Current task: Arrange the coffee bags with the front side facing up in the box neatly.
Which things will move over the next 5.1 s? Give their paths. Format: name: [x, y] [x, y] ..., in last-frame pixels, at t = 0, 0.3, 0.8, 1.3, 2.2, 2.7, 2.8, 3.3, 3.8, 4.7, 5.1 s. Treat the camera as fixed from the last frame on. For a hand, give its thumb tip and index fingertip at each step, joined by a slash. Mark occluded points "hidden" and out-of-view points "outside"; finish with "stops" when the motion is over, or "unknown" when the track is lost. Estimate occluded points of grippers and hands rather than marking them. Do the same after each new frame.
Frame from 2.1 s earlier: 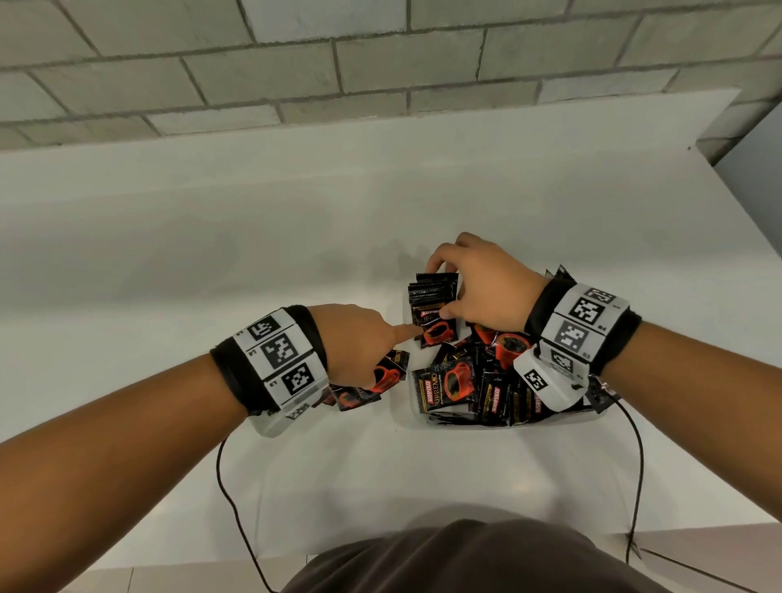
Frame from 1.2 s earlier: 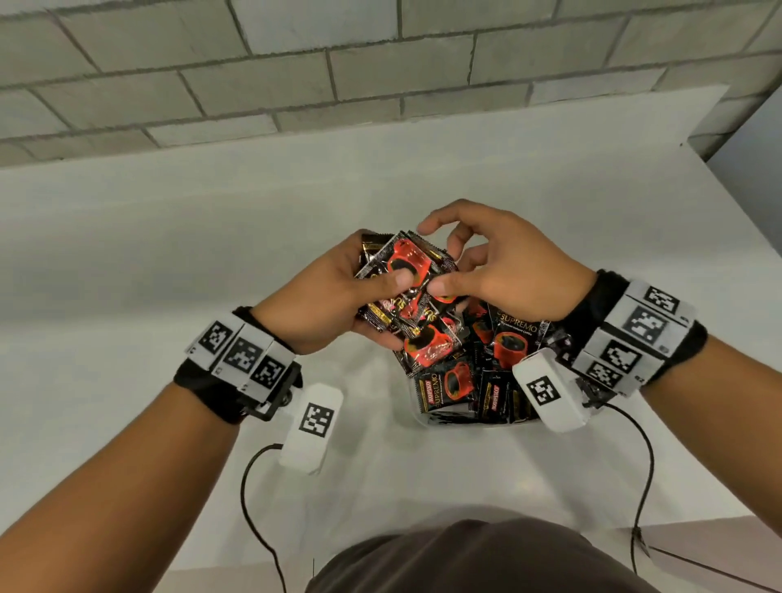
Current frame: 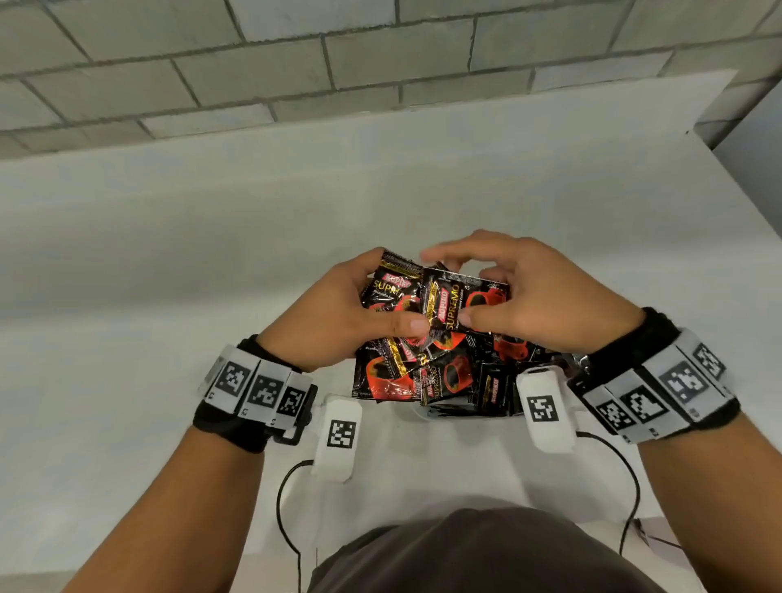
bunch of black and red coffee bags: [401, 336] [407, 340] [394, 324] [405, 327] [388, 317] [393, 300] [391, 299] [398, 343] [395, 345] [383, 339] [382, 332]
small stack of black and red coffee bags: [464, 302] [467, 278] [450, 274] [441, 283] [458, 290] [436, 309] [443, 315] [447, 300] [442, 295] [436, 336] [434, 335]
left hand: [422, 325]/[420, 280] [410, 306]/[406, 284] [402, 286]/[390, 261] [422, 313]/[406, 259] [396, 283]/[398, 258] [395, 266]/[391, 251] [388, 268]/[384, 252] [415, 313]/[423, 285] [410, 316]/[417, 284] [407, 315]/[409, 287] [405, 306]/[406, 281]
right hand: [456, 317]/[422, 249] [463, 286]/[453, 253] [450, 278]/[451, 245] [448, 280]/[461, 261] [457, 289]/[462, 280] [438, 314]/[437, 300] [444, 316]/[442, 292] [447, 302]/[432, 278] [443, 297]/[446, 250] [430, 333]/[417, 277] [426, 324]/[427, 296]

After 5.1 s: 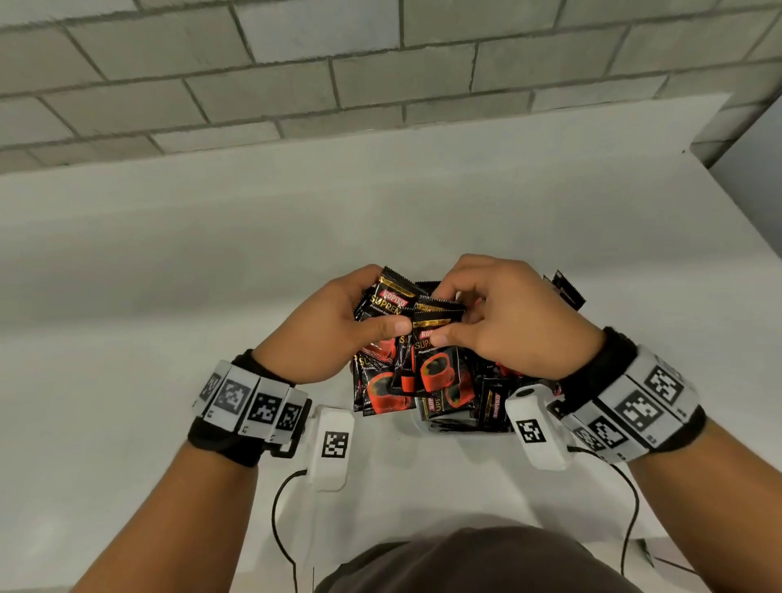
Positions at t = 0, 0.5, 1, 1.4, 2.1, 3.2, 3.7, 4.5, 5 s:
bunch of black and red coffee bags: [385, 346] [377, 334] [378, 339] [379, 336] [345, 324] [347, 340] [380, 367] [378, 368] [377, 395]
small stack of black and red coffee bags: [436, 350] [418, 352] [420, 350] [420, 350] [434, 323] [421, 335] [427, 330] [428, 319] [428, 321]
left hand: [408, 321]/[408, 296] [394, 303]/[392, 283] [392, 307]/[391, 290] [397, 303]/[396, 286] [355, 294]/[348, 277] [367, 318]/[372, 300] [398, 355]/[406, 337] [398, 355]/[430, 327] [405, 371]/[439, 327]
right hand: [428, 338]/[429, 310] [415, 347]/[408, 287] [413, 346]/[421, 304] [416, 345]/[421, 299] [436, 319]/[426, 304] [436, 328]/[424, 321] [431, 332]/[424, 311] [420, 339]/[452, 313] [465, 366]/[438, 360]

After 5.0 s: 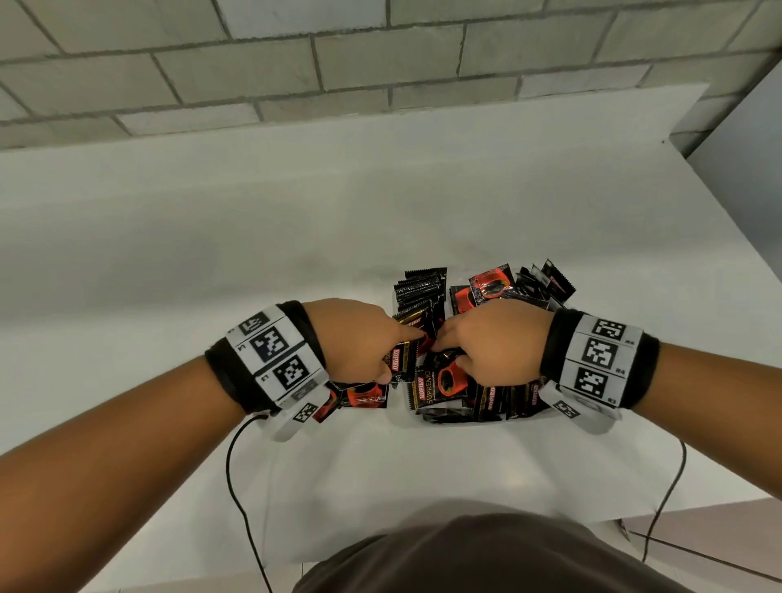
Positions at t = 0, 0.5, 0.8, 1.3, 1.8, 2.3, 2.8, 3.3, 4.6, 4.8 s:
bunch of black and red coffee bags: [369, 388] [368, 385] [365, 383] [367, 384] [374, 377] [372, 378] [369, 379] [363, 335] [411, 352] [411, 349]
black and red coffee bag: hidden hidden hidden hidden hidden hidden hidden [387, 290] [435, 283] [450, 269]
left hand: [398, 363]/[431, 318] [393, 359]/[423, 328] [390, 359]/[408, 328] [393, 362]/[415, 330] [395, 357]/[402, 338] [396, 356]/[407, 341] [396, 359]/[410, 337] [403, 317]/[411, 302] [434, 341]/[442, 282] [436, 343]/[429, 286]
right hand: [457, 355]/[429, 351] [449, 351]/[418, 360] [443, 360]/[433, 359] [438, 334]/[423, 255] [437, 316]/[420, 271] [433, 334]/[418, 272] [433, 334]/[416, 266] [427, 288]/[425, 268] [433, 263]/[435, 255] [454, 243]/[454, 250]

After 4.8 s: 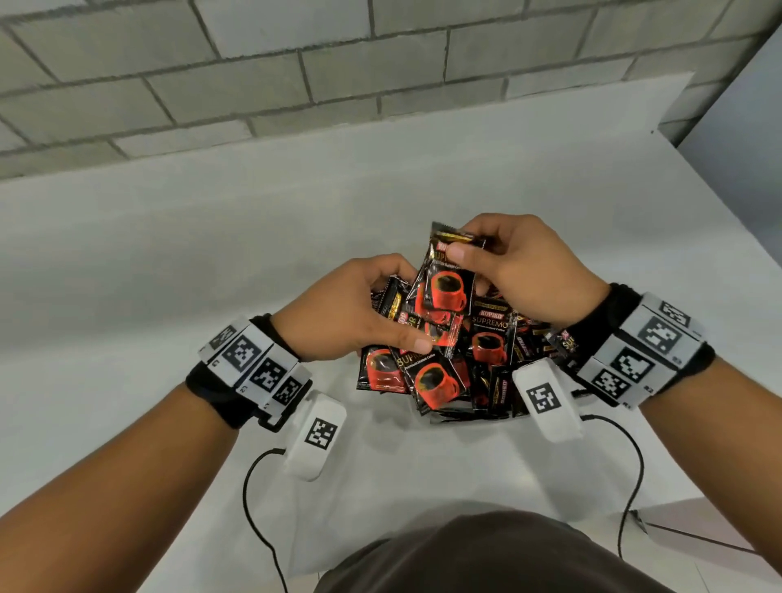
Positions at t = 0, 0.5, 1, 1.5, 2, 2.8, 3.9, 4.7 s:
bunch of black and red coffee bags: [413, 352] [394, 343] [339, 341] [347, 347] [370, 342] [370, 300] [409, 328] [347, 326]
black and red coffee bag: [447, 271] [454, 299] [424, 334] [421, 336] hidden hidden hidden hidden
black and red coffee bag: hidden [398, 301] [354, 312] [361, 319] [393, 295] [426, 301] [450, 280] [413, 340]
left hand: [438, 345]/[427, 289] [416, 335]/[421, 288] [360, 341]/[366, 297] [368, 348]/[376, 303] [402, 328]/[393, 272] [392, 292]/[379, 241] [432, 337]/[438, 311] [373, 329]/[371, 316]
right hand: [449, 246]/[450, 252] [454, 282]/[448, 268] [427, 333]/[422, 326] [424, 338]/[420, 321] [405, 306]/[394, 265] [433, 301]/[429, 271] [442, 279]/[442, 269] [418, 335]/[413, 329]

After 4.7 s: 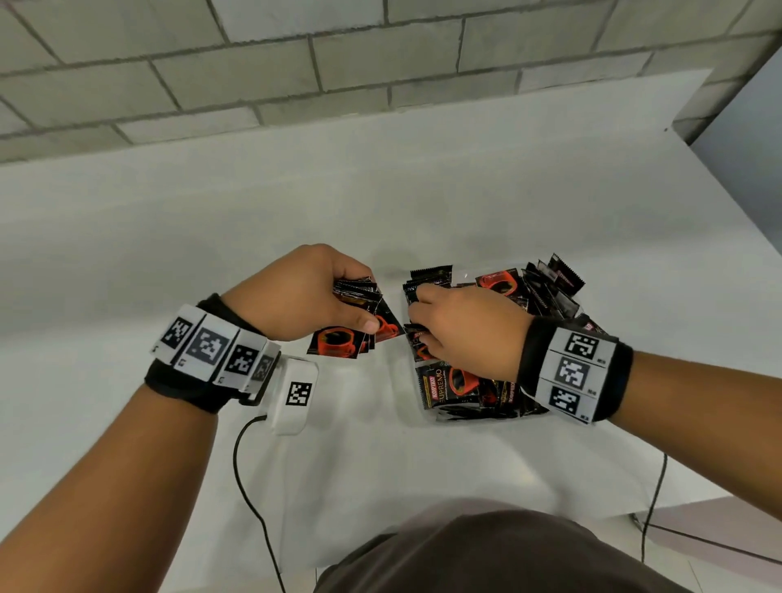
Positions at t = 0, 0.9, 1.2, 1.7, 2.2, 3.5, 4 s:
bunch of black and red coffee bags: [356, 320] [386, 307] [427, 281] [429, 281] [431, 266] [443, 279] [427, 282]
left hand: [382, 324]/[381, 311] [410, 293]/[392, 285] [423, 272]/[422, 268] [421, 289]/[414, 263] [416, 284]/[408, 254] [429, 281]/[428, 266] [427, 266]/[439, 255]
right hand: [426, 331]/[421, 325] [423, 278]/[431, 267] [429, 297]/[438, 264] [457, 276]/[459, 257] [465, 273]/[462, 243] [451, 286]/[443, 261] [432, 283]/[451, 227]

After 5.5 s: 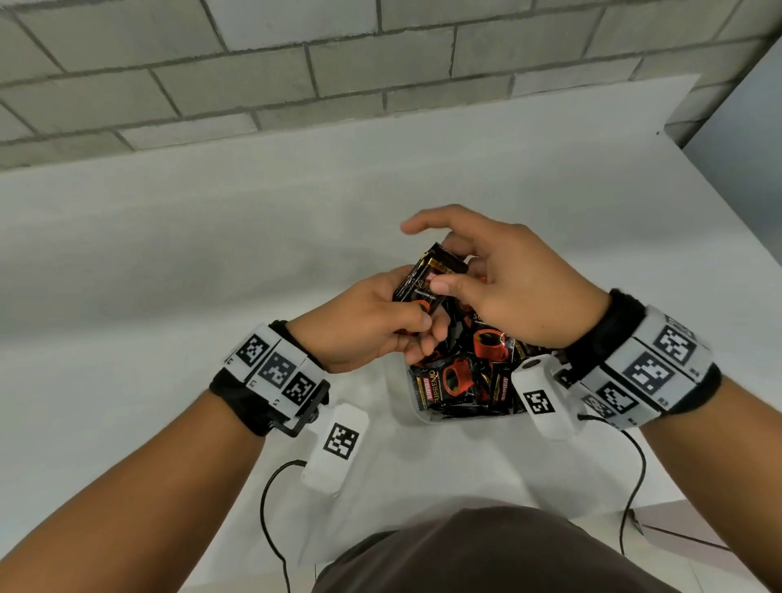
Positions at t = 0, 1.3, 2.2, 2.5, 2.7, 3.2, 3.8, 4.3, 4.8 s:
bunch of black and red coffee bags: [428, 279] [424, 340] [424, 340] [427, 338] stops
handful of black coffee bags: [446, 383] [446, 383] [446, 383] [446, 383] [446, 383] [446, 383] [452, 408] [460, 402] [467, 380]
left hand: [431, 324]/[445, 298] [465, 430]/[448, 370] [464, 442]/[458, 378] [463, 425]/[450, 364] [462, 422]/[451, 369] [449, 431]/[441, 367] [441, 433]/[439, 358] [444, 435]/[439, 358] [457, 428]/[450, 358]
right hand: [434, 279]/[407, 240] [431, 336]/[414, 325] [428, 341]/[411, 326] [424, 353]/[425, 319] [425, 351]/[424, 338] [489, 408]/[433, 379] [457, 444]/[436, 399] [464, 445]/[438, 406] [461, 395]/[452, 380]

